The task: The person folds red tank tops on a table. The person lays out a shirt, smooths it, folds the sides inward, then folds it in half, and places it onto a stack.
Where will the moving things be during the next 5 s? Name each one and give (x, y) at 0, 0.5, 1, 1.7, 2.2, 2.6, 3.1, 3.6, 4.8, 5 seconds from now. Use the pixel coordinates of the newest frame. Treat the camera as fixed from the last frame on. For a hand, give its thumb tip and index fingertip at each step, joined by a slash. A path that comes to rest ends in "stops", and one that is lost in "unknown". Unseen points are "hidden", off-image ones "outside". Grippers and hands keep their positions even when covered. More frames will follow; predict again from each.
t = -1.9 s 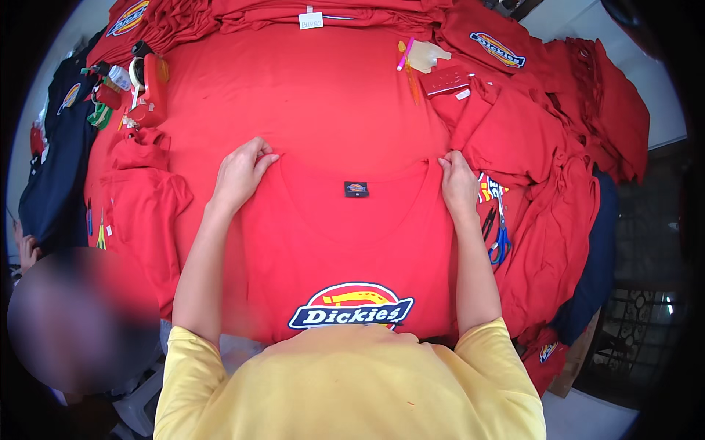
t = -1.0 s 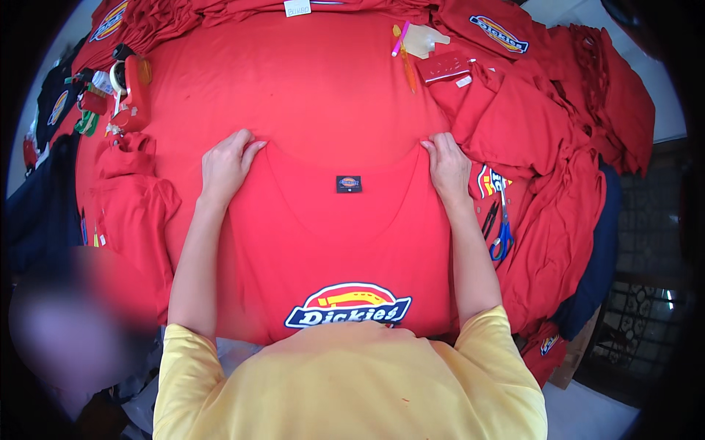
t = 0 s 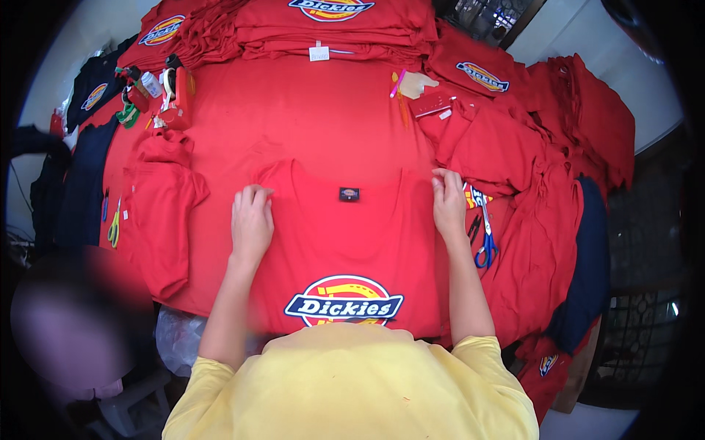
left hand: (272, 204)/(268, 190) (288, 216)/(281, 191) (294, 186)/(295, 169) (331, 232)/(325, 219) (300, 192)/(286, 160) (279, 173)/(284, 153) (327, 238)/(292, 186) (325, 225)/(287, 177) (254, 164)/(249, 176) (277, 152)/(299, 158)
right hand: (434, 181)/(436, 173) (408, 193)/(405, 173) (399, 189)/(402, 166) (377, 232)/(383, 220) (410, 182)/(409, 165) (416, 184)/(407, 166) (345, 290)/(347, 245) (392, 204)/(404, 175) (450, 177)/(443, 186) (442, 173)/(411, 181)

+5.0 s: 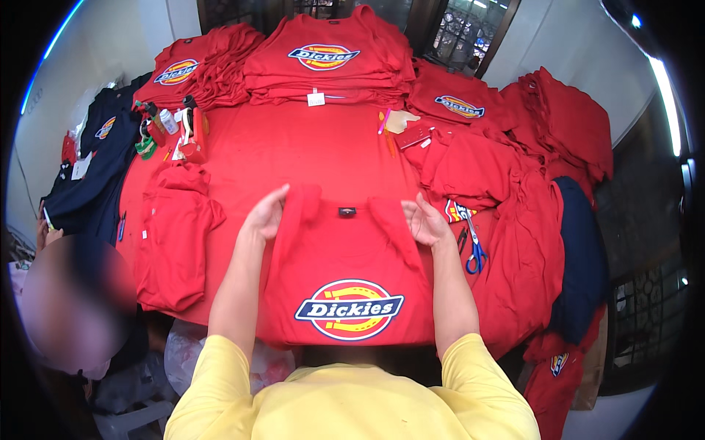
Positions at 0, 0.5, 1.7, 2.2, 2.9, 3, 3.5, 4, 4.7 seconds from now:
red Dickies tank top: (347, 275) (344, 266) (340, 295) (342, 292) (342, 262) (344, 249) (348, 272) (336, 272) (335, 284)
left hand: (283, 183)/(301, 189) (258, 169)/(274, 171) (354, 328)/(356, 298) (321, 300)/(330, 301) (252, 198)/(256, 175) (247, 160)/(254, 151) (271, 291)/(263, 282) (320, 308)/(324, 301) (279, 319)/(273, 314)
right hand: (423, 193)/(397, 203) (429, 186)/(413, 185) (345, 322)/(342, 294) (367, 250)/(360, 251) (458, 166)/(411, 167) (462, 144)/(413, 146) (430, 294)/(440, 294) (336, 304)/(331, 294) (404, 290)/(389, 276)

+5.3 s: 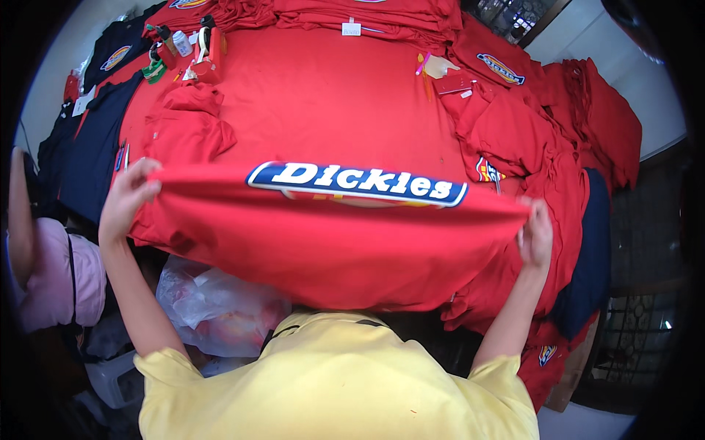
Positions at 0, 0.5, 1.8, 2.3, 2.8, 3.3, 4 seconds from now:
red Dickies tank top: (342, 231) (345, 136) (325, 158) (281, 312) (327, 172) (334, 177) (330, 161)
left hand: (161, 186)/(148, 184) (248, 221)/(244, 185) (231, 233)/(226, 222) (133, 407)/(148, 400) (238, 255)/(226, 225) (277, 307)/(277, 293) (224, 217)/(208, 202)
right hand: (529, 209)/(527, 208) (437, 208)/(443, 185) (464, 239)/(462, 232) (574, 300)/(569, 284) (451, 249)/(445, 235) (424, 287)/(418, 280) (438, 236)/(440, 237)

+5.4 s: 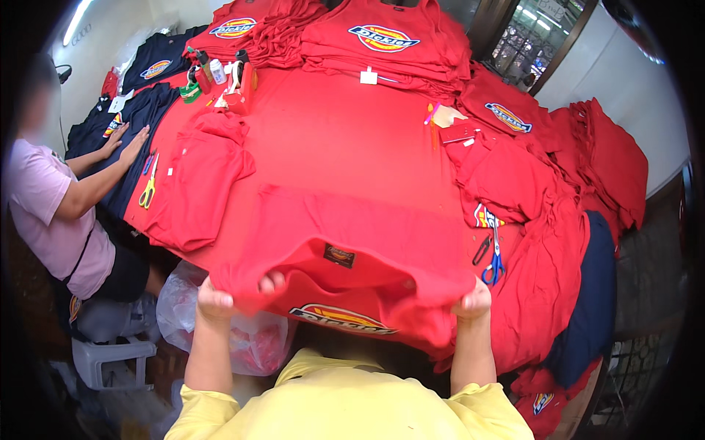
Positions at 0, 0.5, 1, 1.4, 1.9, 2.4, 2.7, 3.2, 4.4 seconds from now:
red Dickies tank top: (352, 264) (342, 319) (335, 332) (310, 421) (349, 255) (352, 244) (355, 241) (359, 239) (355, 230)
left hand: (221, 309)/(256, 292) (282, 405)/(288, 403) (276, 401)/(282, 386) (219, 404)/(233, 391) (254, 156)/(270, 154) (285, 151)/(276, 156) (307, 148)/(301, 146) (322, 144)/(316, 144) (289, 137)/(279, 137)
right hand: (462, 308)/(427, 283) (379, 421)/(372, 421) (379, 419)/(376, 410) (435, 436)/(431, 426) (473, 200)/(471, 186) (454, 177)/(450, 178) (420, 162)/(428, 161) (426, 166)/(433, 165) (443, 179)/(449, 177)

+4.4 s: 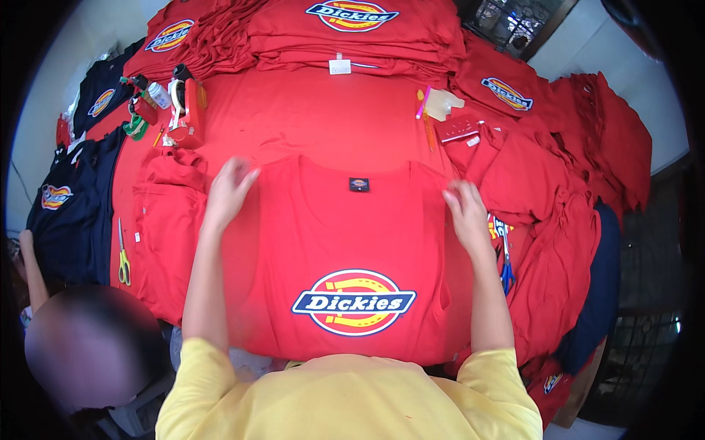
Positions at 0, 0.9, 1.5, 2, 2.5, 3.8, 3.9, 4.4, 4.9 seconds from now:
red Dickies tank top: (352, 264) (368, 321) (545, 113) (513, 83) stops
red Dickies tank top: hidden hidden hidden hidden (550, 281) (335, 355) (327, 387) (319, 406) (348, 406)
left hand: (256, 170)/(244, 171) (192, 304)/(191, 301) outside (454, 68)/(446, 56) (372, 259)/(373, 255) (246, 371)/(266, 357) (250, 406)/(268, 391) outside outside
right hand: (447, 195)/(453, 189) (524, 330)/(520, 333) (666, 148)/(662, 139) (575, 129)/(576, 122) (577, 289)/(583, 288) (393, 359)/(402, 340) (392, 394)/(395, 378) (389, 364)/(389, 359) (339, 379)/(337, 366)

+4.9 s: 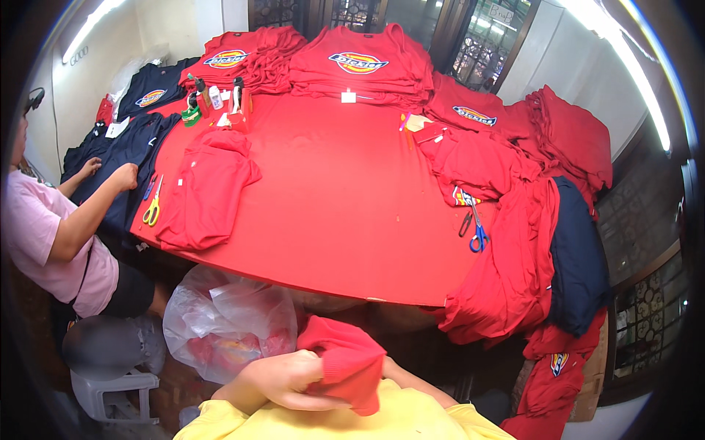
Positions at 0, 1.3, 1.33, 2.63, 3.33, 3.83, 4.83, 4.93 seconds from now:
red Dickies tank top: (344, 361) (319, 342) (319, 342) (367, 248) (365, 245) (364, 234) (360, 243) (360, 244)
left hand: (330, 403)/(347, 378) (245, 334)/(253, 321) (244, 337)/(251, 323) (307, 170)/(318, 173) (304, 162)/(312, 169) (342, 191)/(349, 207) (349, 220)/(356, 219) (351, 226)/(357, 223)
right hand: (334, 347)/(332, 334) (412, 361)/(412, 362) (425, 350)/(422, 351) (443, 182)/(425, 182) (431, 174)/(415, 178) (378, 217)/(376, 222) (372, 202)/(365, 203) (375, 198)/(370, 199)

